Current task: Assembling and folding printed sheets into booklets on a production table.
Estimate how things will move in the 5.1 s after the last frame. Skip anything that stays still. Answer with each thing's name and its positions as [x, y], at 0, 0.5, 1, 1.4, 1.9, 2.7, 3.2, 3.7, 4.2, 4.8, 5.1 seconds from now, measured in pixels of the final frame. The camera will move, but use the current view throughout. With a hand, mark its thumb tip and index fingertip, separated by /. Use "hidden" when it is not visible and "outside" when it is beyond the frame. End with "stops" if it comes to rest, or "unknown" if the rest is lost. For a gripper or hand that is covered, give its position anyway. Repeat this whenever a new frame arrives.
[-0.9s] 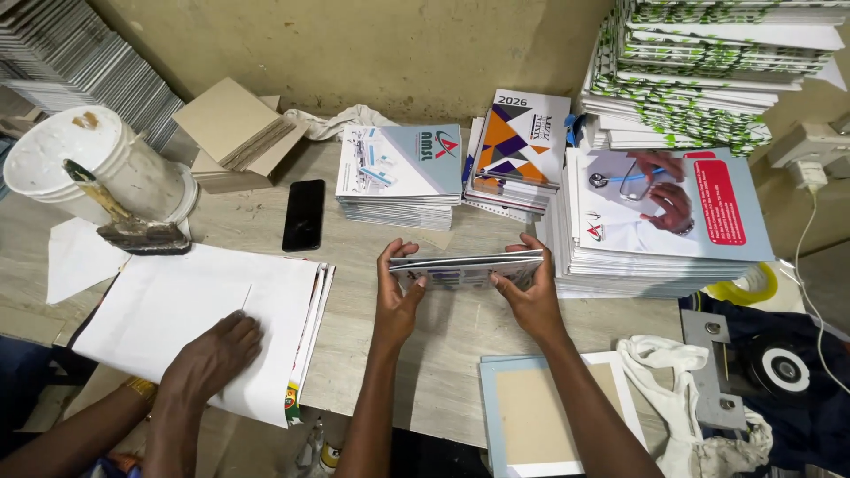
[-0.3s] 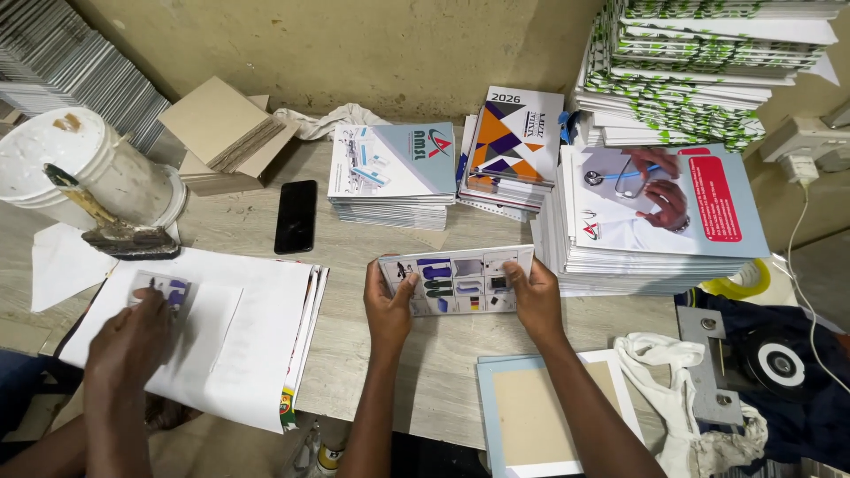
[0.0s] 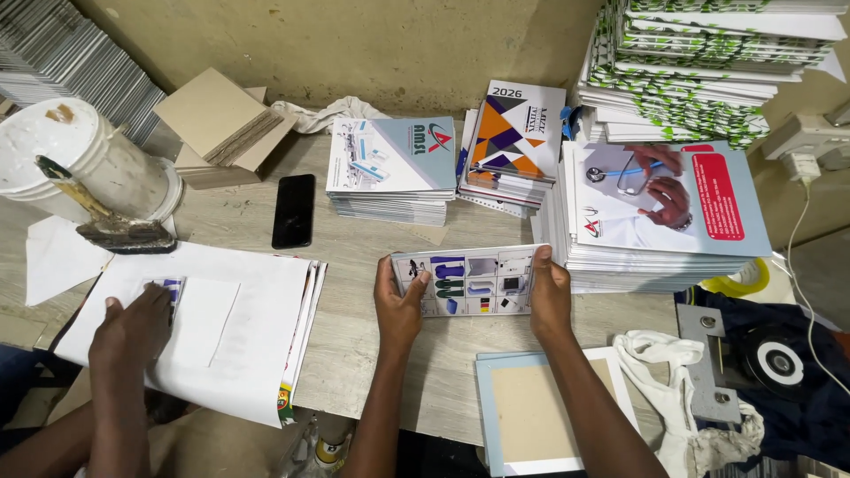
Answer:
thin sheet printed with medical products: [165, 303] [165, 303] [165, 303] [165, 303] [350, 386] outside outside outside [592, 434] [570, 402] [565, 393]
white cloth rag: [660, 373] [660, 373] [660, 373] [660, 373] [657, 327] stops
left hand: [428, 271]/[410, 253] [415, 271]/[397, 256] [427, 271]/[398, 251] [437, 270]/[408, 248] [390, 339]/[374, 320] [510, 459]/[520, 432] outside [481, 382]/[475, 397] [482, 370]/[480, 384] [483, 366]/[480, 382] [482, 363]/[479, 381]
right hand: [555, 257]/[528, 282] [537, 261]/[515, 275] [508, 268]/[526, 236] [532, 323]/[529, 300] [636, 338]/[633, 324] [569, 416]/[566, 405] outside [629, 376]/[635, 386] [612, 356]/[619, 370] [611, 357]/[616, 369] [610, 355]/[627, 376]

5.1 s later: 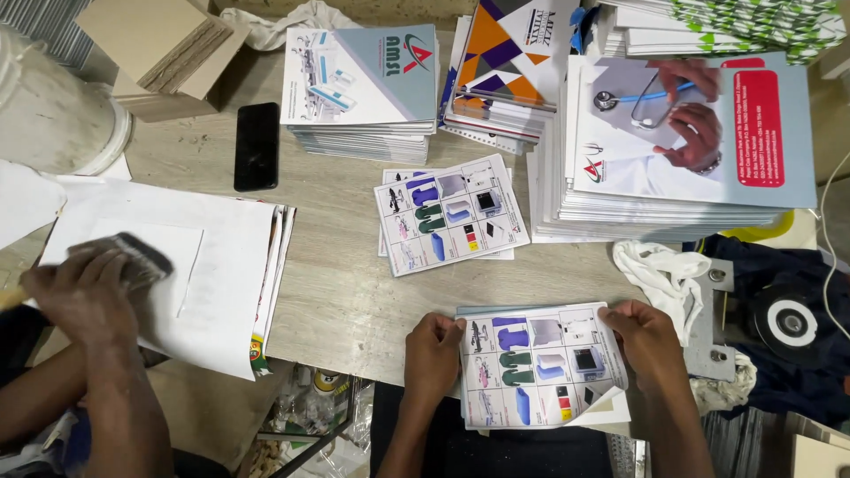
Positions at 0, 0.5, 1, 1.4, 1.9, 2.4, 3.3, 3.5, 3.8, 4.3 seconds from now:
white cloth rag: [661, 276] [661, 276] [661, 276] [661, 276] [661, 276] [661, 276] [661, 276] [654, 268] [589, 295] [461, 305]
left hand: [461, 318]/[456, 338] [461, 319]/[457, 338] [462, 319]/[457, 338] [465, 321]/[461, 311] [461, 320]/[463, 319] [595, 363]/[578, 308] [485, 373]/[453, 327] [536, 381]/[498, 331] [592, 381]/[552, 323] [597, 426]/[613, 383]
right hand: [602, 310]/[618, 334] [603, 310]/[612, 330] [604, 308]/[615, 328] [605, 308]/[614, 328] [603, 309]/[613, 327] [598, 350]/[619, 362] [656, 362]/[684, 318] [645, 283]/[663, 286] [575, 301]/[589, 334] [424, 339]/[447, 363]

